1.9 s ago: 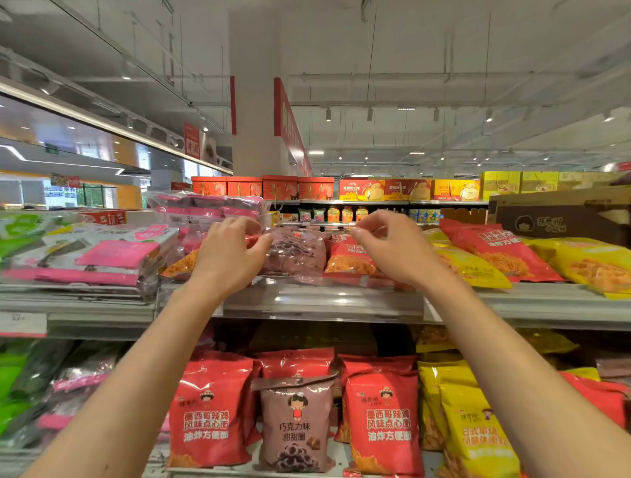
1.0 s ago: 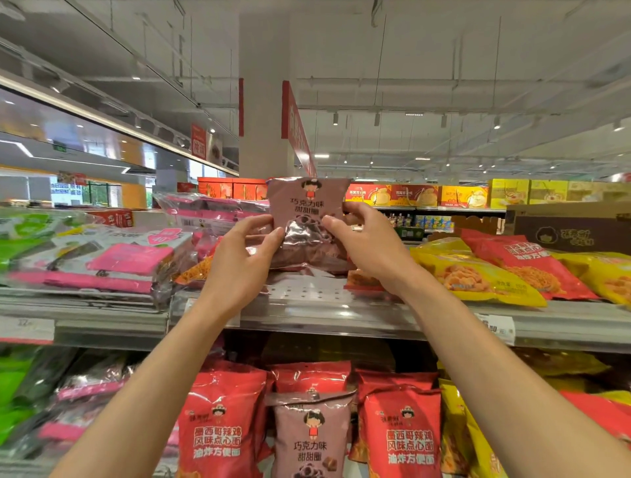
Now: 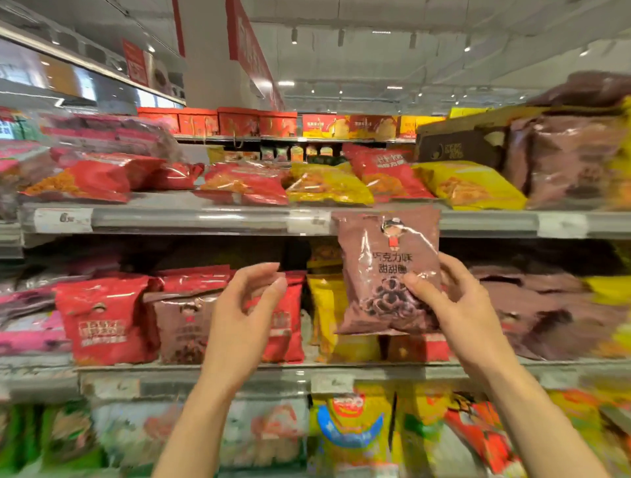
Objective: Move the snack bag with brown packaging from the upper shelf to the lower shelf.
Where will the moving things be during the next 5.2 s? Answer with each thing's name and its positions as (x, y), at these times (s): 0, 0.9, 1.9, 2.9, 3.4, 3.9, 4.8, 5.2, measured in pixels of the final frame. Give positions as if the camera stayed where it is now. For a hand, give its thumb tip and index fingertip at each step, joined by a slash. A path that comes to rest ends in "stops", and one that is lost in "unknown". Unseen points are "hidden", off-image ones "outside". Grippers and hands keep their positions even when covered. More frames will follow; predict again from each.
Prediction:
brown chocolate snack bag: (387, 271) (580, 262) outside outside outside outside outside outside
yellow snack bag: hidden outside outside outside outside outside (570, 282) (465, 272)
left hand: (281, 284)/(281, 269) (462, 259)/(460, 248) outside outside outside outside (580, 299)/(561, 286) (466, 286)/(443, 270)
right hand: (407, 284)/(414, 258) (611, 272)/(614, 252) outside outside outside outside outside (566, 299)/(562, 294)

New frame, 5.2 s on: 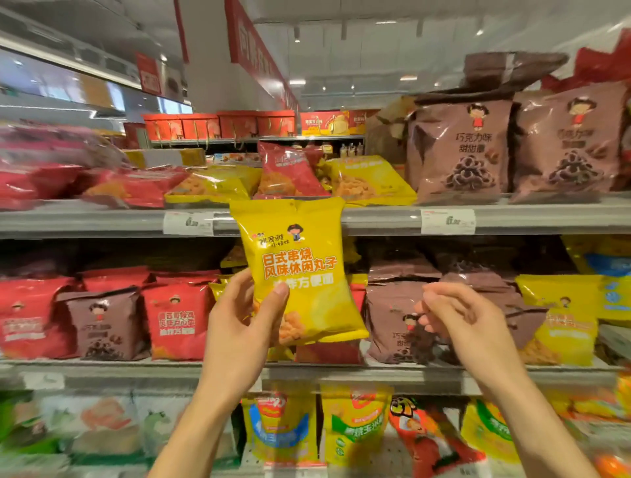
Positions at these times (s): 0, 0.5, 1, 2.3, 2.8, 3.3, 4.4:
yellow snack bag: (299, 271) (223, 198) (204, 140) (213, 140) (298, 168) (298, 173) (321, 180)
red noodle snack bag: (288, 172) (288, 172) (281, 171) (306, 122) (353, 153) (351, 155) (143, 201)
left hand: (281, 285)/(275, 269) (201, 202)/(197, 191) (180, 136)/(171, 129) (185, 127)/(183, 124) (281, 147)/(265, 132) (276, 156)/(267, 139) (13, 224)/(20, 215)
right hand: (427, 298)/(423, 293) (335, 209)/(333, 206) (283, 152)/(307, 161) (323, 107)/(328, 111) (367, 136)/(378, 140) (368, 139)/(369, 170) (149, 203)/(154, 207)

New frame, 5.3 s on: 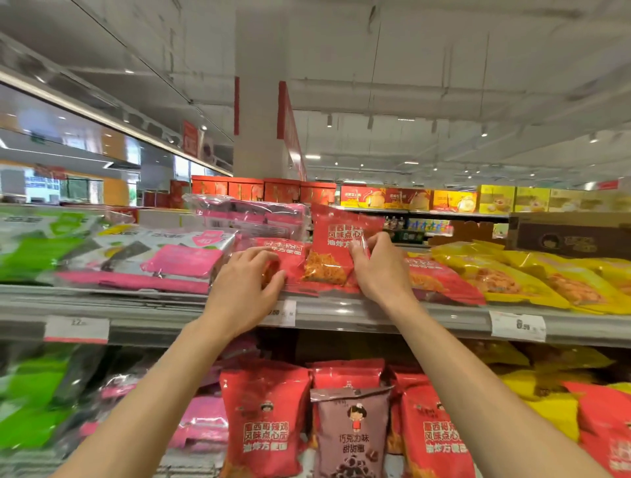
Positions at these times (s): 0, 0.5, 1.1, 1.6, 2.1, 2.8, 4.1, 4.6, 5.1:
red noodle snack bag: (338, 248) (343, 263) (349, 266) (349, 266) (349, 266) (349, 266) (349, 266) hidden hidden
brown chocolate snack bag: (352, 434) (352, 434) (352, 434) (352, 434) (352, 434) (353, 420) outside outside outside
left hand: (285, 272)/(277, 257) (282, 270)/(281, 254) (312, 269)/(299, 257) (294, 292)/(291, 279) (306, 451)/(304, 436) (329, 429)/(320, 408) outside outside outside
right hand: (351, 239)/(363, 245) (337, 266)/(340, 250) (401, 272)/(402, 274) (438, 280)/(431, 274) (415, 453)/(408, 446) (365, 438)/(380, 421) outside outside outside

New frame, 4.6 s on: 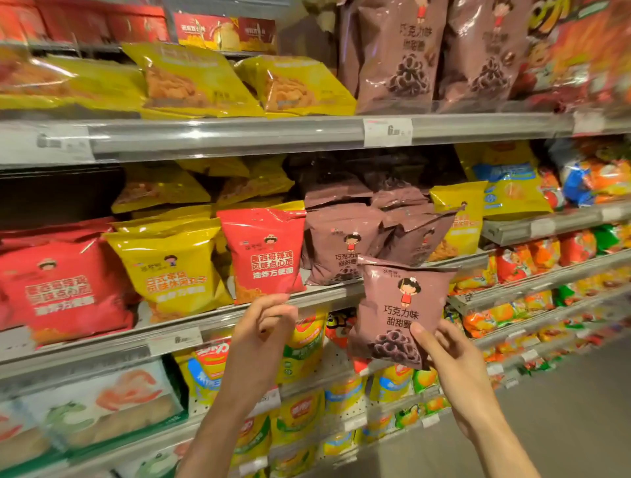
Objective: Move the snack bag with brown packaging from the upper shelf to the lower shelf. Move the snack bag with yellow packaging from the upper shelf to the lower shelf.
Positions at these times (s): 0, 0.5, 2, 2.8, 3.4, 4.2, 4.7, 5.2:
brown chocolate snack bag: (399, 312) (462, 267) (540, 229) (514, 230) (452, 223) (449, 234) stops
yellow snack bag: (456, 219) (456, 219) (466, 217) (475, 225) (445, 230) (453, 260) (388, 288) (261, 306)
left hand: (294, 309)/(291, 302) (384, 260)/(387, 254) (480, 224)/(453, 228) (490, 239)/(475, 248) (454, 237)/(436, 240) (459, 275)/(448, 268) (390, 308)/(379, 299) (260, 329)/(250, 321)
right hand: (408, 327)/(411, 329) (479, 281)/(475, 271) (561, 229)/(537, 226) (533, 233)/(518, 230) (467, 226)/(461, 228) (496, 260)/(493, 258) (464, 292)/(455, 298) (367, 305)/(364, 303)

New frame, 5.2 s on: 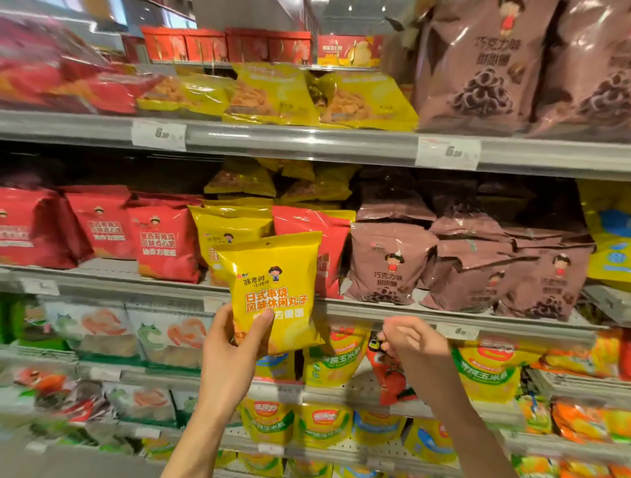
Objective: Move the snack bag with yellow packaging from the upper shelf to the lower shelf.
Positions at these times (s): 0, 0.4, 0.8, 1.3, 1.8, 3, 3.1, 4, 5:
yellow snack bag: (273, 294) (236, 252) (222, 239) (224, 239) (278, 243) (319, 246) stops
red noodle snack bag: (317, 241) (313, 250) (304, 250) (304, 240) (357, 248) (351, 293) (337, 297) (221, 308) (75, 224)
left hand: (266, 313)/(262, 305) (227, 266)/(221, 258) (210, 251)/(208, 243) (211, 251)/(209, 241) (271, 250)/(260, 251) (257, 291)/(258, 281) (236, 300)/(237, 290) (85, 295)/(90, 289) (30, 225)/(34, 201)
right hand: (387, 331)/(384, 328) (313, 274)/(340, 248) (306, 259)/(329, 247) (313, 242)/(321, 236) (367, 257)/(369, 245) (360, 299)/(361, 287) (347, 303)/(348, 289) (225, 320)/(239, 311) (72, 222)/(97, 216)

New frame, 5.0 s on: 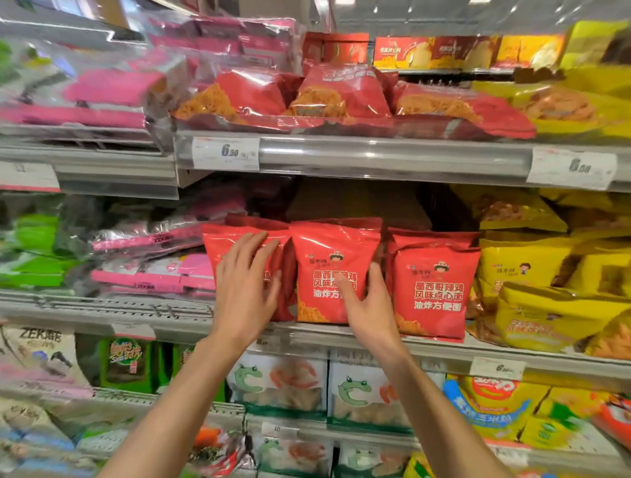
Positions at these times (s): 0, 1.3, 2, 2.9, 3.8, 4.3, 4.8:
left hand: (274, 273)/(271, 242) (345, 287)/(334, 248) (314, 311)/(314, 296) (486, 420)/(494, 415) (623, 430)/(627, 423) outside outside
right hand: (339, 271)/(349, 260) (388, 301)/(434, 263) (438, 344)/(433, 345) outside outside outside outside

